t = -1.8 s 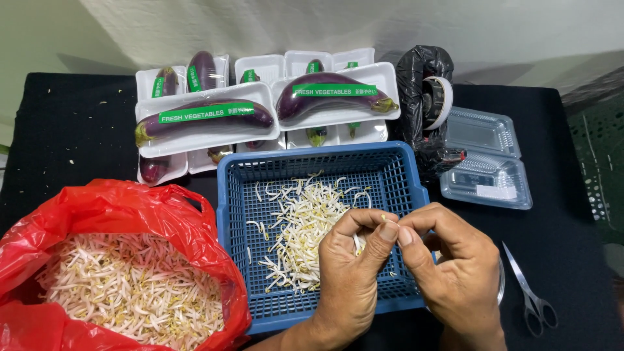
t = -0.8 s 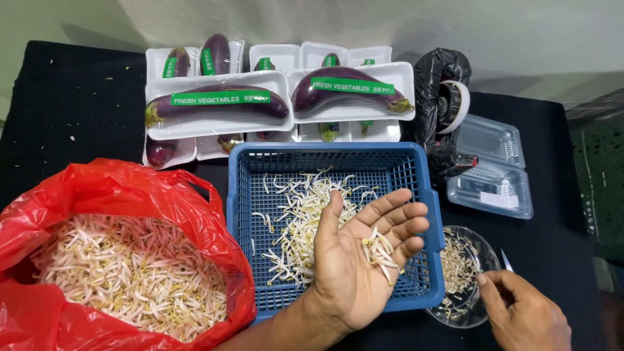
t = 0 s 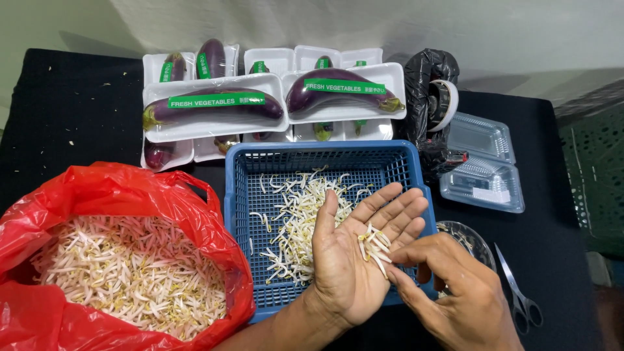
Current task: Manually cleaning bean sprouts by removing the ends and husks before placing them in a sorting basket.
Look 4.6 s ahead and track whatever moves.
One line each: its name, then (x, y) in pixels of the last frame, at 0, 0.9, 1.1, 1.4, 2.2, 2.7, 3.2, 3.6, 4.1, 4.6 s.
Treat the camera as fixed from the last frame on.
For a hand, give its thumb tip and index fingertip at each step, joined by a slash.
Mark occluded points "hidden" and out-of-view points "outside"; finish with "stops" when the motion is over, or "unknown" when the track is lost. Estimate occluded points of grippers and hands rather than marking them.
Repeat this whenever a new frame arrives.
small handful of bean sprouts: (373, 246) (380, 263) (386, 268) (384, 272) (375, 252) (378, 243) (371, 241) (378, 240) (385, 241) hidden
left hand: (330, 189)/(400, 188) (401, 218)/(409, 212) (408, 220)/(413, 224) (413, 226)/(416, 231) (360, 195)/(409, 221) (323, 191)/(401, 181) (354, 200)/(397, 193) (420, 229)/(419, 228) (423, 238)/(423, 246) (413, 224)/(418, 235)
right hand: (388, 271)/(392, 260) (430, 228)/(429, 233) (413, 233)/(417, 238) (431, 228)/(429, 216) (481, 237)/(468, 247) (408, 287)/(416, 261) (413, 254)/(416, 254) (427, 236)/(417, 244) (438, 244)/(435, 227) (470, 230)/(462, 241)

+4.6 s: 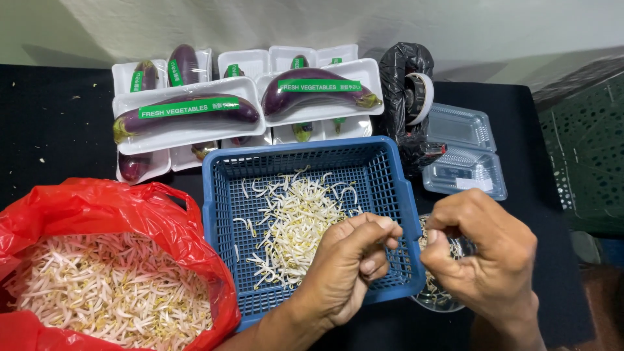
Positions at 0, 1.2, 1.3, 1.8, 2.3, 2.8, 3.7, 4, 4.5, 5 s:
left hand: (390, 221)/(395, 232) (313, 198)/(390, 176) (315, 198)/(389, 176) (356, 213)/(394, 199) (403, 231)/(411, 222) (407, 238)/(404, 240) (316, 193)/(394, 184) (318, 197)/(394, 181) (326, 202)/(389, 179) (382, 230)/(400, 210)
right hand: (443, 224)/(435, 236) (385, 261)/(391, 252) (386, 256)/(391, 254) (424, 240)/(422, 245) (410, 239)/(407, 247) (411, 238)/(411, 227) (457, 248)/(454, 239) (383, 268)/(394, 251) (386, 259)/(394, 250) (415, 245)/(411, 250)

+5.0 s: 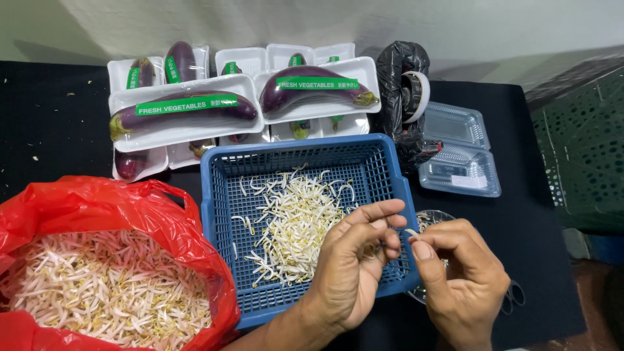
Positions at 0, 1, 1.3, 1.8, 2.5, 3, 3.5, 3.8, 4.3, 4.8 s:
small handful of bean sprouts: (370, 250) (337, 242) (326, 239) (326, 241) (350, 238) (347, 237) (344, 236) (345, 235) (347, 232) (343, 240)
left hand: (384, 225)/(402, 206) (378, 238)/(375, 243) (364, 228)/(357, 243) (286, 186)/(358, 182) (311, 179)/(380, 172) (333, 192)/(386, 191) (341, 201)/(375, 193) (376, 215)/(378, 219) (384, 220)/(386, 228) (346, 193)/(359, 215)
right hand: (418, 240)/(413, 245) (382, 234)/(385, 236) (423, 238)/(423, 249) (429, 262)/(425, 250) (367, 236)/(363, 220) (359, 239)/(361, 228) (389, 218)/(387, 211) (389, 216)/(387, 211) (387, 221)/(389, 217) (462, 249)/(461, 269)

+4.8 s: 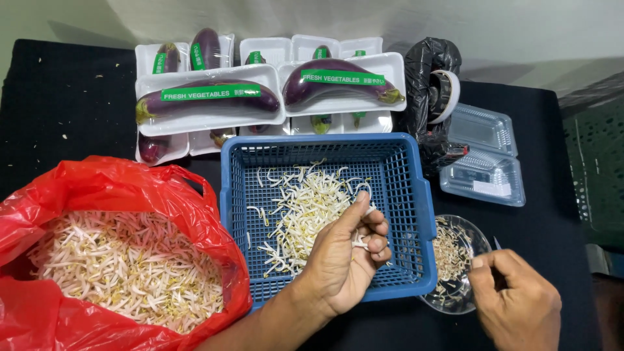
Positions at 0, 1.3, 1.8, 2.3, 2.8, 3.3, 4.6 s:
left hand: (365, 193)/(377, 217) (367, 204)/(399, 208) (405, 229)/(403, 231) (413, 240)/(409, 253) (406, 222)/(412, 250) (410, 230)/(410, 223) (306, 178)/(400, 168)
right hand: (480, 259)/(477, 280) (405, 245)/(408, 236) (401, 242)/(419, 223) (424, 246)/(424, 237) (426, 233)/(428, 239) (414, 226)/(412, 235) (402, 257)/(404, 247)

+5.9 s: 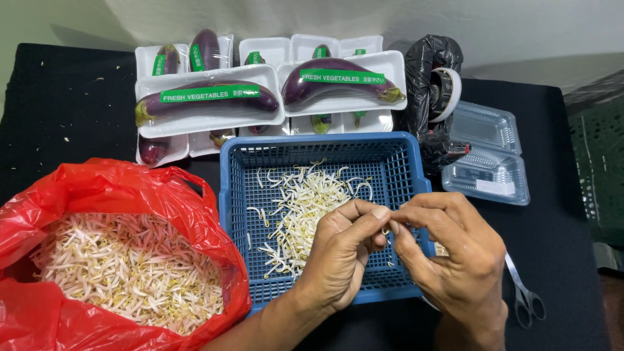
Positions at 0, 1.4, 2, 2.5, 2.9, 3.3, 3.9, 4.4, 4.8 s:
small handful of bean sprouts: hidden (358, 248) (363, 253) hidden hidden hidden (355, 261) (355, 253) (366, 263)
left hand: (385, 210)/(387, 218) (336, 187)/(411, 205) (316, 190)/(400, 179) (396, 225)/(398, 221) (399, 228)/(392, 234) (399, 228)/(397, 234) (360, 201)/(395, 219) (310, 189)/(399, 176) (324, 197)/(402, 183)
right hand: (393, 223)/(395, 213) (477, 261)/(476, 269) (369, 253)/(367, 241) (407, 224)/(403, 217) (410, 234)/(400, 217) (409, 235)/(410, 222) (437, 219)/(436, 232) (468, 257)/(462, 253) (377, 268)/(365, 238)

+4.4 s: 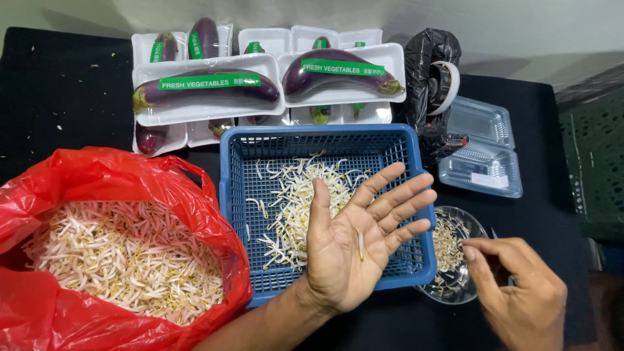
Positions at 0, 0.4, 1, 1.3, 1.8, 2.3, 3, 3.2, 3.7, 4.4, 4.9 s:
small handful of bean sprouts: (361, 244) (371, 253) (371, 255) (384, 241) (421, 224) (408, 225) hidden hidden hidden hidden hidden
small handful of bean sprouts: hidden hidden hidden hidden hidden hidden hidden hidden hidden (206, 252) (161, 259)
left hand: (316, 179)/(404, 167) (331, 187)/(406, 175) (337, 189)/(395, 174) (363, 204)/(400, 191) (420, 227)/(419, 228) (401, 225)/(402, 224) (224, 271)/(239, 258) (173, 283)/(177, 247) (214, 274)/(197, 256) (213, 261)/(197, 268) (137, 255)/(157, 238)
right hand: (470, 248)/(463, 245) (383, 258)/(371, 228) (371, 257)/(375, 242) (388, 245)/(397, 243) (421, 224)/(430, 217) (448, 235)/(446, 242) (470, 245)/(475, 226) (418, 265)/(421, 228) (399, 266)/(397, 230) (392, 230)/(391, 203) (378, 222)/(374, 202)

